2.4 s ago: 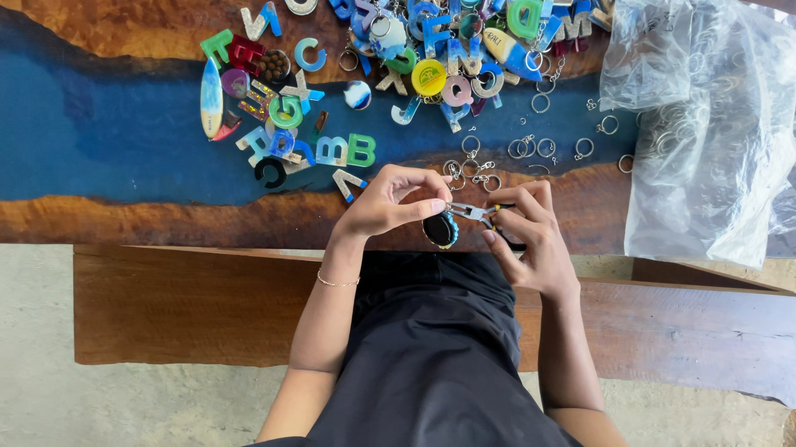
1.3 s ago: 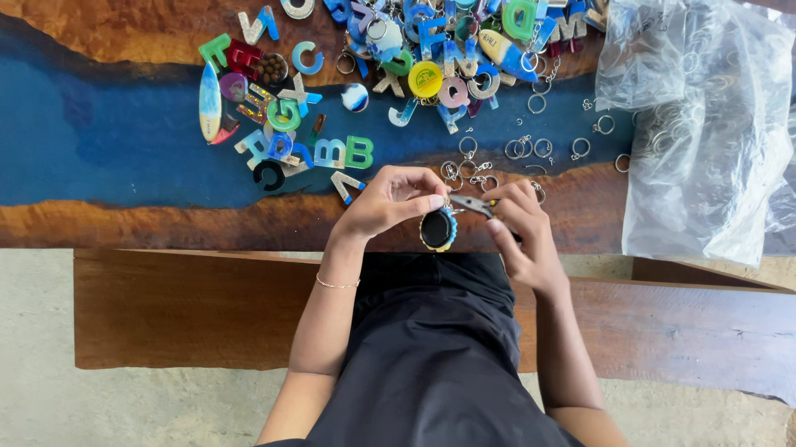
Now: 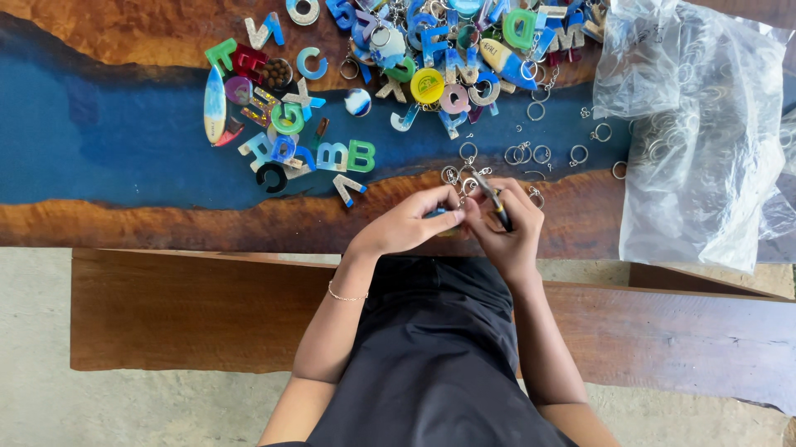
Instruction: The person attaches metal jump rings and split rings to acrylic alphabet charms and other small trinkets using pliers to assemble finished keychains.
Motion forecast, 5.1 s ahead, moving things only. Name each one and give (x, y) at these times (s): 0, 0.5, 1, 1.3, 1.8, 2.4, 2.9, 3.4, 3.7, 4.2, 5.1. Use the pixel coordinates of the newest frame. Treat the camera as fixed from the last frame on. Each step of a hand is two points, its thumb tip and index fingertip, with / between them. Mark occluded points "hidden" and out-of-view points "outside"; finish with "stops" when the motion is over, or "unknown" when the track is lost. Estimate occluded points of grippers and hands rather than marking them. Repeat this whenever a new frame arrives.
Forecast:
black-handled pliers: (493, 199) (578, 199) (576, 193) (575, 194) (572, 193) (572, 193) (569, 192) stops
blue and yellow bottle-cap keychain: (438, 217) (408, 28) (401, 4) stops
dark blue letter P: (284, 150) (284, 150) (284, 150) (284, 150) (285, 147) (334, 151) (366, 169) stops
green letter G: (287, 118) (287, 118) (287, 118) (287, 118) (287, 118) (287, 118) (287, 118) (312, 138) (320, 147) stops
light blue and white letter B: (332, 156) (332, 156) (332, 156) (332, 156) (332, 156) (335, 160) (325, 174) stops
blue and white letter D: (300, 161) (300, 161) (300, 161) (300, 161) (300, 161) (299, 160) (293, 160) (289, 164) (274, 172) stops
left hand: (466, 216)/(468, 219) (408, 3)/outside outside (199, 45)/(242, 43) (258, 158)/(279, 129) (285, 172)/(305, 138) (266, 175)/(281, 130) (296, 168)/(316, 139) (246, 166)/(257, 131) (236, 173)/(242, 140) (207, 154)/(196, 134)
right hand: (466, 197)/(493, 223) (545, 190)/(543, 204) (543, 187)/(544, 210) (543, 188)/(546, 219) (539, 189)/(544, 220) (538, 189)/(546, 224) (537, 190)/(542, 222) (533, 189)/(537, 216) (533, 189)/(535, 209) (532, 190)/(534, 199) (530, 189)/(533, 197)

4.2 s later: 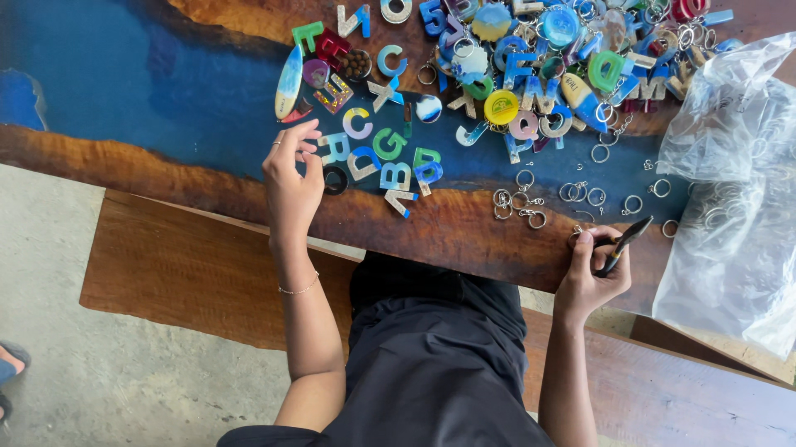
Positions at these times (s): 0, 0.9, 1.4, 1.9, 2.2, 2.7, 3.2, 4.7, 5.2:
blue and cream surfboard charm: (289, 82) (289, 82) (297, 114) stops
green letter G: (389, 144) (389, 144) (389, 144) (389, 144) (389, 144) (389, 144) (389, 144) (369, 153) (383, 152)
amber glitter letter E: (333, 93) (333, 93) (333, 93) (342, 108) hidden hidden hidden (333, 110) (333, 110)
blue and white letter X: (386, 93) (386, 93) (386, 93) (386, 93) (386, 93) (386, 93) (384, 110) (370, 110) (372, 110)
round brown beaded charm: (356, 65) (356, 65) (356, 65) (356, 65) (354, 74) hidden hidden (353, 88) (353, 88)
blue and white letter J keychain: (470, 134) (470, 134) (470, 134) (470, 134) (470, 134) (470, 134) (470, 134) (448, 155) (447, 159)
left hand: (303, 153)/(317, 124) (277, 130)/(272, 108) (305, 134)/(278, 121) (335, 121)/(350, 100) (346, 113)/(366, 88) (386, 77)/(395, 53) (380, 115)/(396, 90) (447, 167)/(453, 141) (351, 193)/(351, 155)

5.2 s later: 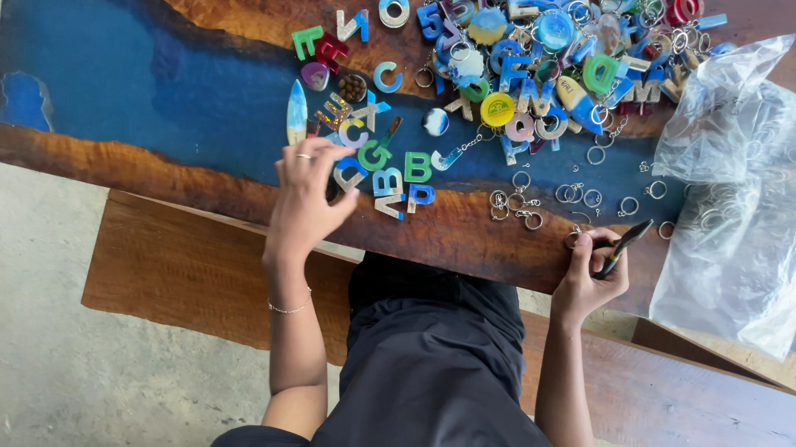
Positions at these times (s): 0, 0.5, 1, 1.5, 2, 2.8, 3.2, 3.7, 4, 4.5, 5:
black-handled pliers: (623, 246) (621, 246) (619, 244) (625, 241) (625, 246) (707, 118) (726, 122) (724, 122) (720, 122) stops
white and blue letter O: (393, 11) (393, 11) (393, 11) (393, 11) (390, 32) (386, 46) (386, 46) (386, 46) (386, 46) (386, 46) hidden
blue and white bottle-cap keychain: (466, 63) (466, 63) (466, 63) (466, 63) (466, 63) (466, 63) (464, 33) (469, 5) (493, 35) (477, 31) (474, 33)
left hand: (350, 193)/(351, 155) (336, 204)/(317, 171) (323, 157)/(321, 136) (346, 80)/(350, 70) (384, 57)/(393, 33) (471, 83)/(488, 49) (467, 27)/(471, 13) (470, 1)/outside (501, 26)/(511, 17) outside outside
right hand: (584, 232)/(584, 244) (583, 234)/(583, 247) (581, 229)/(582, 239) (591, 231)/(590, 255) (594, 235)/(590, 264) (667, 142)/(698, 153) (706, 143)/(712, 151) (704, 142)/(709, 141) (701, 143)/(706, 141) (696, 143)/(703, 147) (694, 145)/(698, 149)

